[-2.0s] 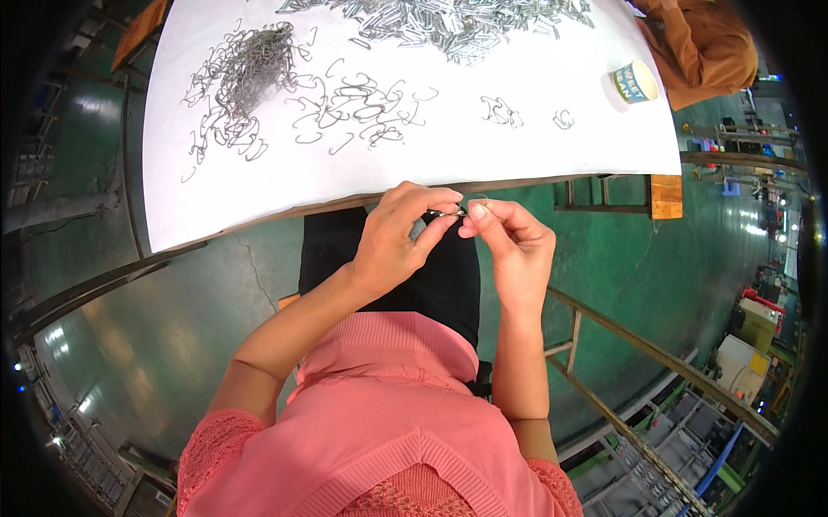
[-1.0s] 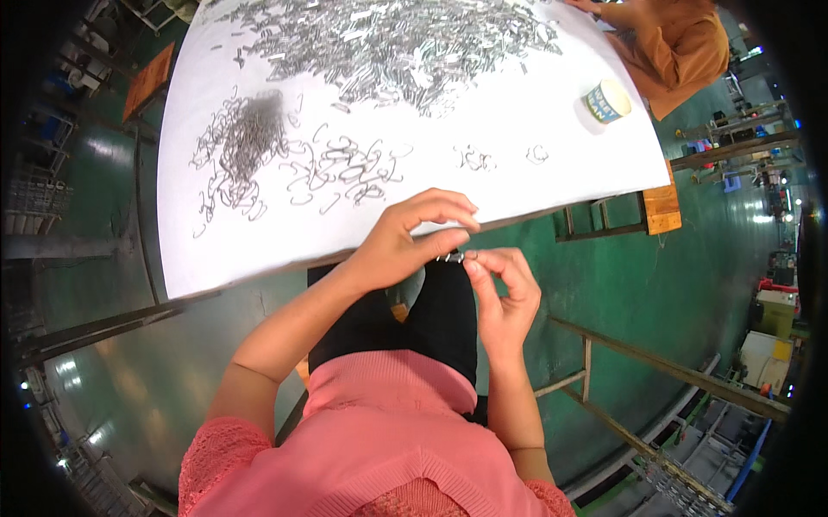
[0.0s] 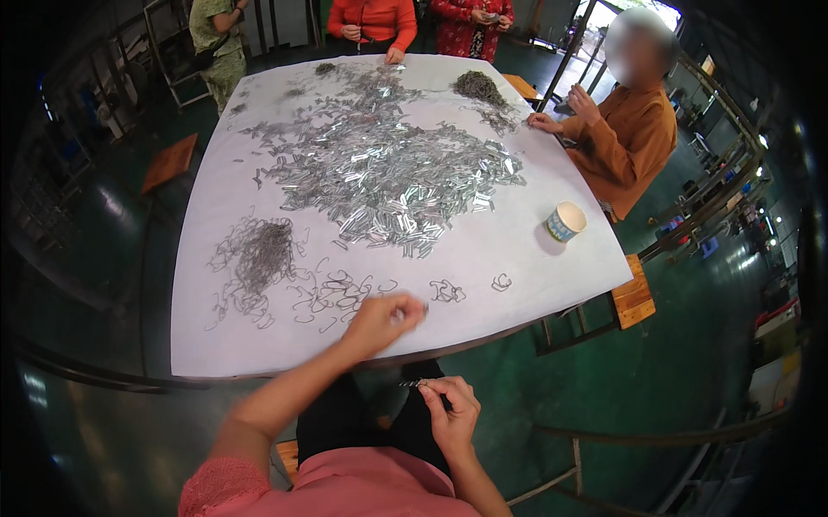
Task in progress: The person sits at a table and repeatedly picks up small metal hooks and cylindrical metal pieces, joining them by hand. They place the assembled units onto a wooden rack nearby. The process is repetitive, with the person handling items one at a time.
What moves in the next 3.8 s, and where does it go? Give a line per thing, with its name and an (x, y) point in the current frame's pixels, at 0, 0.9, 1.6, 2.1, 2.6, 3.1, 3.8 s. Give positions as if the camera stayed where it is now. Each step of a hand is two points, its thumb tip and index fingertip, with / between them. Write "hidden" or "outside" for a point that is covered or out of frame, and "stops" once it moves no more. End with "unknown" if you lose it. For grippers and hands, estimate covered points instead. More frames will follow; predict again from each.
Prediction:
bunch of joined metal hooks and clips: (410, 384) (398, 380) (394, 370) (396, 373) (397, 372) (395, 364) (393, 354)
silver metal clip: (400, 314) (399, 377) hidden hidden hidden hidden hidden
wire hook: hidden hidden hidden hidden (303, 290) (384, 307) (408, 338)
left hand: (420, 318)/(420, 310) (395, 383)/(396, 373) (390, 377)/(393, 375) (393, 382)/(395, 377) (394, 379)/(396, 376) (391, 371)/(393, 367) (390, 361)/(389, 351)
right hand: (422, 387)/(426, 384) (396, 388)/(400, 380) (343, 287)/(335, 284) (317, 285)/(308, 281) (307, 288)/(308, 283) (389, 300)/(391, 303) (409, 342)/(422, 333)

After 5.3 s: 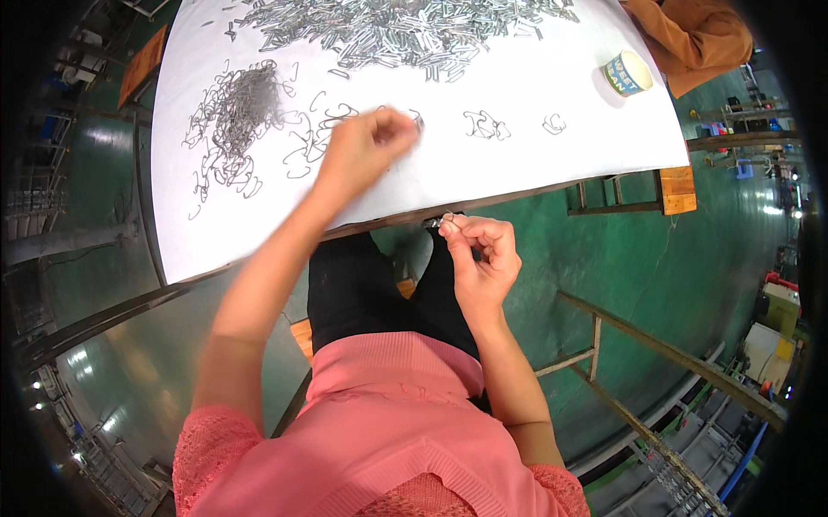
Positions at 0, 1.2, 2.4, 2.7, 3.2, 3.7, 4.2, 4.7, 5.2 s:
bunch of joined metal hooks and clips: (439, 222) (408, 241) (414, 226) (422, 227) (420, 221) (421, 222) (409, 216) (402, 233) (406, 234)
silver metal clip: hidden hidden hidden hidden hidden (393, 131) (410, 207) hidden hidden
wire hook: hidden (303, 175) (423, 218) (433, 212) (441, 212) hidden hidden hidden hidden
wire hook: hidden hidden hidden hidden hidden hidden hidden (316, 102) (351, 96)
left hand: (409, 137)/(407, 132) (405, 252)/(405, 241) (409, 234)/(406, 227) (415, 237)/(416, 226) (344, 77)/(341, 70) (388, 146)/(387, 143) (400, 222)/(400, 212) (400, 246)/(398, 234) (403, 245)/(401, 235)
right hand: (448, 227)/(463, 230) (315, 174)/(316, 165) (433, 216)/(450, 205) (437, 219)/(457, 217) (444, 225)/(462, 229) (432, 229)/(443, 231) (417, 233)/(430, 230) (321, 101)/(321, 97) (350, 95)/(354, 95)

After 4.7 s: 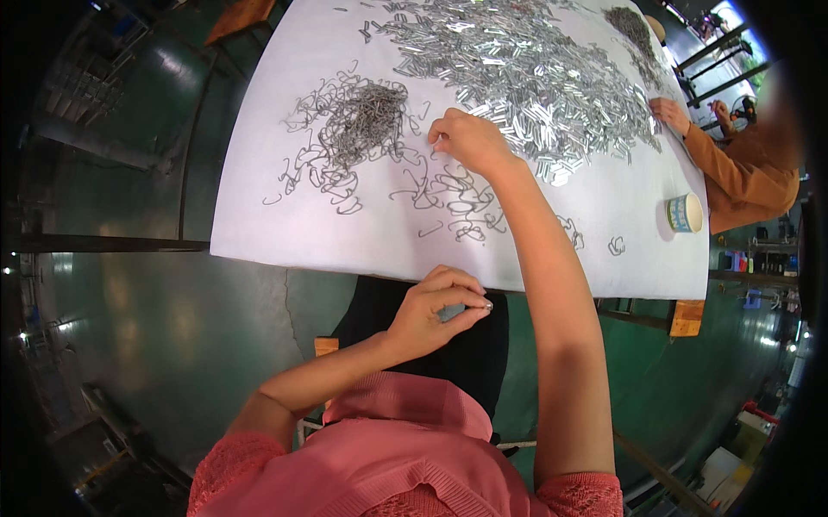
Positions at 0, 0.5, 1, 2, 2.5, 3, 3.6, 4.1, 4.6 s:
bunch of joined metal hooks and clips: (486, 308) (487, 308) (498, 296) (513, 307) (498, 302) (497, 302) (475, 303) (479, 307) (480, 308)
silver metal clip: hidden hidden hidden hidden (498, 262) (501, 297) hidden hidden hidden
wire hook: (433, 147) (468, 158) (516, 299) (532, 308) hidden hidden hidden hidden hidden
left hand: (480, 317)/(484, 307) (481, 316)/(483, 308) (490, 303)/(492, 295) (476, 126)/(478, 121) (496, 272)/(493, 261) (489, 302)/(495, 293) (470, 309)/(473, 302) stops
right hand: (439, 149)/(439, 145) (468, 157)/(471, 158) (521, 301)/(541, 291) (525, 316)/(547, 325) (501, 310)/(519, 319) (496, 310)/(513, 312) (462, 196)/(437, 169) (416, 180)/(419, 166) (439, 166)/(417, 155)

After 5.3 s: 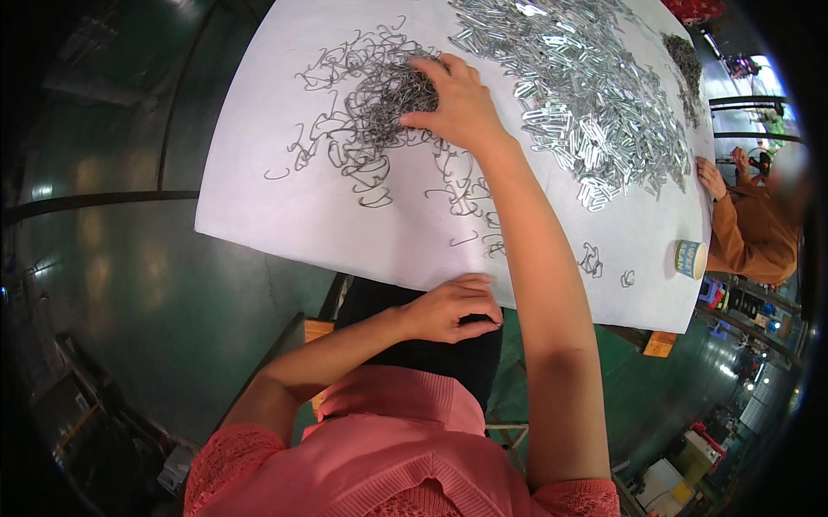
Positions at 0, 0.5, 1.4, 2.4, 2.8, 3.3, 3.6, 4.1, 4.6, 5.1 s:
bunch of joined metal hooks and clips: (498, 324) (500, 325) (496, 322) (491, 321) (495, 319) (499, 321) (501, 317) (510, 318) (519, 333) (517, 333)
tangled clump of wire hooks: (399, 96) (397, 72) stops
wire hook: hidden hidden (454, 146) (600, 262) (600, 262) hidden hidden hidden hidden hidden
wire hook: hidden hidden hidden hidden (469, 159) (495, 165) (527, 238) (524, 325) (535, 337) (527, 340)
left hand: (490, 329)/(493, 324) (494, 330)/(498, 324) (489, 327)/(492, 323) (484, 325)/(490, 319) (488, 325)/(491, 317) (492, 325)/(496, 319) (495, 322)/(499, 314) (499, 321)/(512, 302) (521, 151)/(520, 144) (510, 107)/(512, 103)
right hand: (424, 100)/(418, 66) (458, 53)/(437, 34) (457, 153)/(457, 141) (602, 251)/(608, 241) (477, 159)/(473, 152) (498, 170)/(499, 167) (539, 238)/(534, 232) (531, 326)/(527, 323) (529, 343)/(530, 340) (521, 346)/(523, 341)

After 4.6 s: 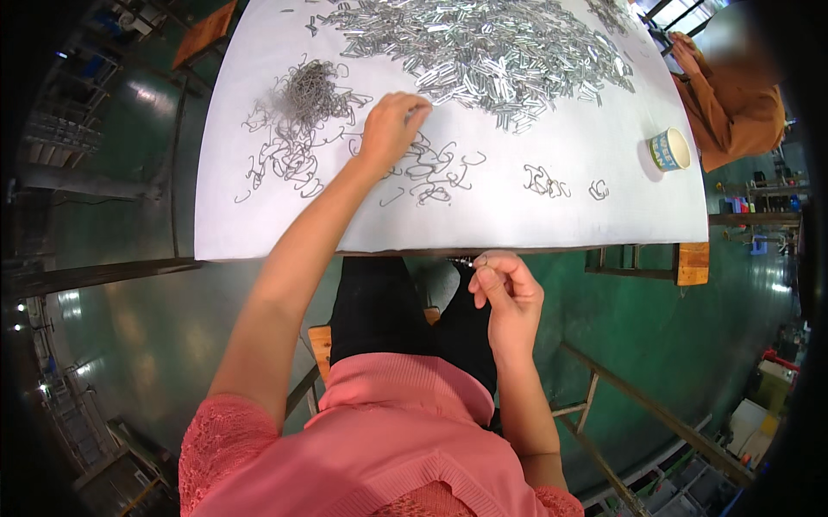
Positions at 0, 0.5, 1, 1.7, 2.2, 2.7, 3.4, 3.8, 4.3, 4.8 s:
bunch of joined metal hooks and clips: (463, 261) (463, 262) (449, 272) (442, 263) (439, 278) (436, 280) (424, 268) (423, 266) (425, 273) (426, 277)
silver metal clip: hidden hidden (408, 86) (443, 251) hidden hidden hidden hidden hidden hidden
wire hook: (483, 261) (477, 267) (461, 271) hidden hidden hidden hidden hidden hidden hidden
wire hook: hidden hidden hidden hidden hidden (357, 150) (547, 179) hidden hidden hidden
left hand: (427, 112)/(426, 107) (419, 86)/(422, 83) (406, 90)/(401, 85) (432, 262)/(435, 255) (433, 287)/(435, 275) (431, 288)/(432, 277) (418, 273)/(421, 264) (418, 271)/(421, 263) (423, 279)/(424, 268) (421, 283)/(424, 275)
right hand: (478, 269)/(479, 265) (472, 275)/(472, 269) (458, 278)/(454, 274) (444, 275)/(454, 266) (412, 175)/(413, 170) (360, 152)/(366, 149) (551, 181)/(546, 163) (455, 154)/(427, 146) (464, 165)/(436, 158) (452, 163)/(425, 158)

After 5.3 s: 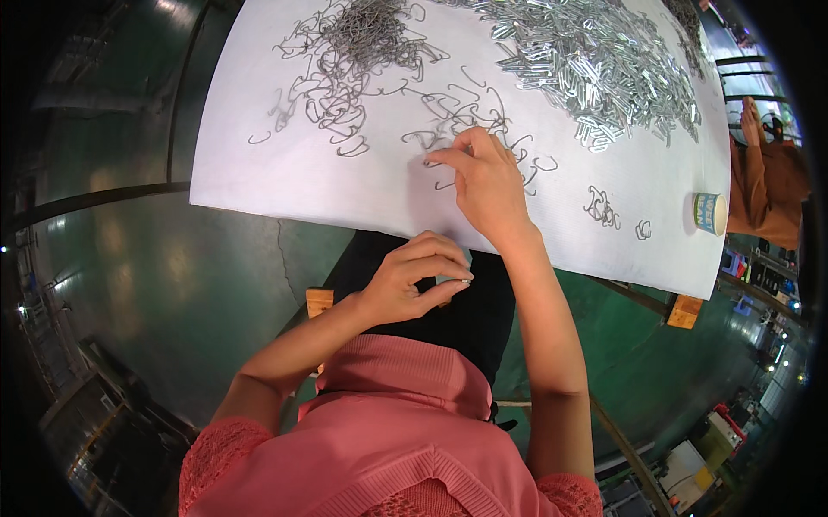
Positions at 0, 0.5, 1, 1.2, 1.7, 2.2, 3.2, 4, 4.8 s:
bunch of joined metal hooks and clips: (467, 280) (466, 280) (468, 282) (467, 282) (468, 282) (466, 285) (464, 267) (457, 265) (463, 272)
wire hook: hidden (436, 157) (505, 147) (509, 146) hidden hidden hidden hidden hidden
wire hook: hidden hidden hidden hidden (473, 158) (600, 198) hidden hidden hidden
wire hook: hidden hidden hidden hidden hidden hidden (438, 117) (528, 132) (665, 253)
left hand: (457, 285)/(465, 277) (456, 285)/(464, 277) (460, 285)/(467, 279) (457, 284)/(464, 277) (458, 284)/(464, 279) (459, 287)/(466, 281) (457, 271)/(462, 263) (450, 269)/(457, 261) (456, 275)/(464, 267)
right hand: (465, 164)/(445, 155) (447, 158)/(454, 150) (508, 155)/(513, 153) (519, 150)/(522, 147) (485, 160)/(491, 159) (601, 196)/(607, 187) (450, 124)/(458, 120) (519, 141)/(519, 143) (558, 196)/(547, 184)

